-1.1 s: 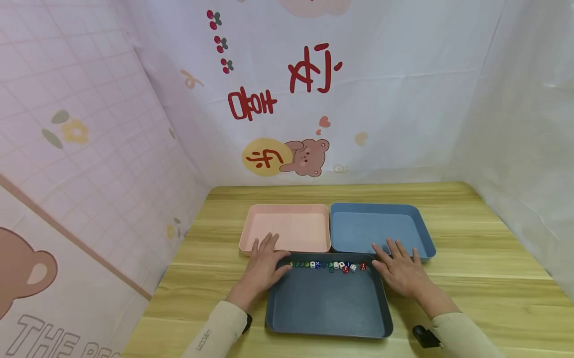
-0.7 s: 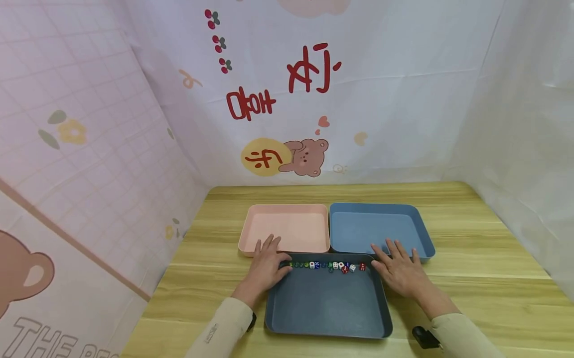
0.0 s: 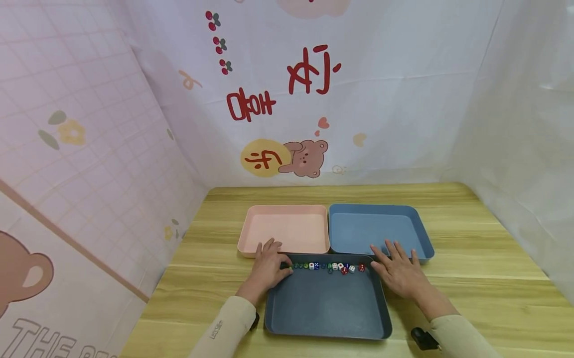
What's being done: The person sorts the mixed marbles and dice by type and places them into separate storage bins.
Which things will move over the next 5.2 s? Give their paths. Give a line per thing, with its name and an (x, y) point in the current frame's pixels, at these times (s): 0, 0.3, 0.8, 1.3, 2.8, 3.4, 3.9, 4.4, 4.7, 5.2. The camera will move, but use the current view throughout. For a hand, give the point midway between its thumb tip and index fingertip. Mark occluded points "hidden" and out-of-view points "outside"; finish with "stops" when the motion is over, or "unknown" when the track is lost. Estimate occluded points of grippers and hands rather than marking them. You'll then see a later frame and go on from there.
yellow glass marble: (291, 266) (291, 266) (291, 260) (290, 247) (291, 223) (292, 227) (308, 226) stops
left hand: (291, 271) (292, 270) (292, 263) (289, 250) (288, 224) (286, 220) (282, 218) (281, 218) (282, 221) (281, 231)

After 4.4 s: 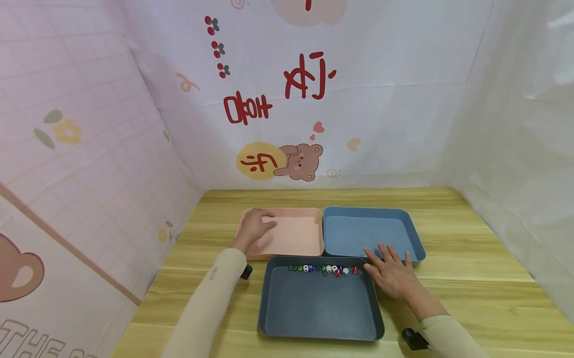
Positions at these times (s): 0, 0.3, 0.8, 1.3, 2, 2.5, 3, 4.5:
green glass marble: (291, 268) (291, 268) (291, 268) (291, 268) (291, 268) (291, 268) (290, 268) (286, 257)
left hand: (276, 220) (277, 223) (276, 233) (281, 245) (287, 269) (289, 271) (290, 272) (286, 259)

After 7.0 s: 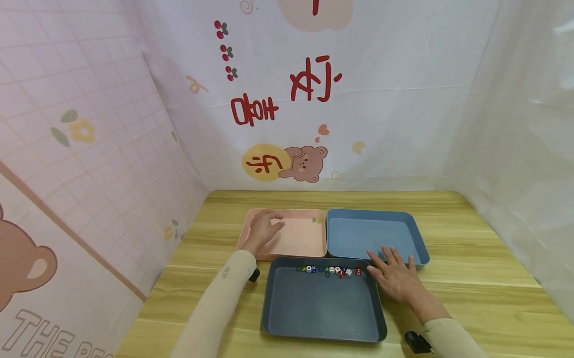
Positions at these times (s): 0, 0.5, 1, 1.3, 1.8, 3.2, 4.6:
green glass marble: (299, 268) (299, 268) (299, 268) (299, 268) (299, 268) (299, 271) (295, 235)
left hand: (284, 221) (285, 226) (284, 233) (287, 242) (293, 261) (298, 274) (290, 232)

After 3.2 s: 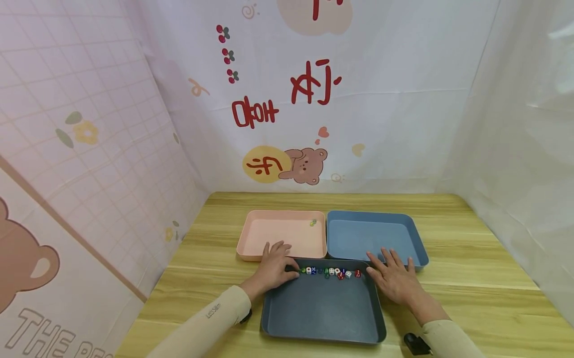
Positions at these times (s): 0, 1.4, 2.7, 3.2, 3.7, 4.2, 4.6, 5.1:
green glass marble: (299, 271) (294, 235) (302, 227) (321, 231) stops
left hand: (298, 275) (290, 233) (293, 224) (293, 222) (291, 222) (295, 220) (304, 223) (320, 228)

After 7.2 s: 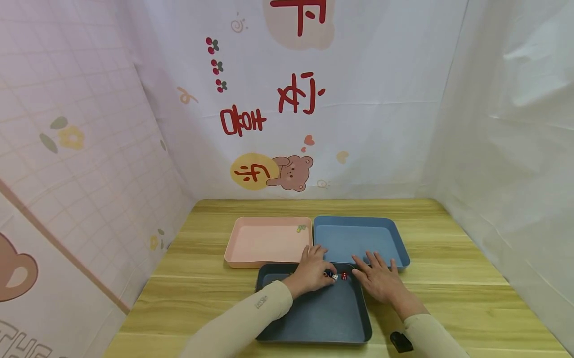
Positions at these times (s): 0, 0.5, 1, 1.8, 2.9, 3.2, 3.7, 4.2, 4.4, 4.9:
white die: (335, 276) (336, 279) (337, 278) (332, 259) (336, 234) (338, 233) (335, 243) stops
left hand: (337, 280) (338, 282) (338, 281) (334, 262) (338, 237) (340, 235) (339, 232) (333, 230) (332, 231) (325, 239)

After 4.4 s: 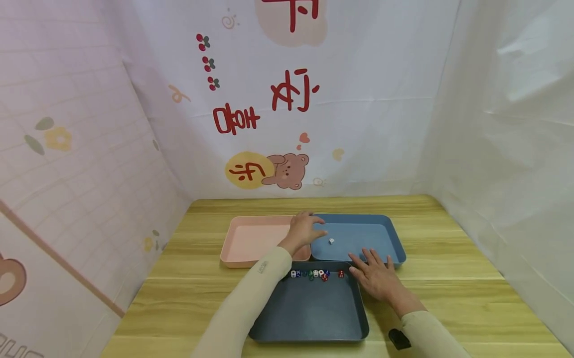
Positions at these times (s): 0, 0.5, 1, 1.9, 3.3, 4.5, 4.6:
red die: (324, 277) (324, 277) (324, 277) (324, 277) (327, 274) (326, 231) (326, 230)
left hand: (328, 229) (321, 238) (325, 254) (326, 279) (328, 278) (328, 234) (328, 234)

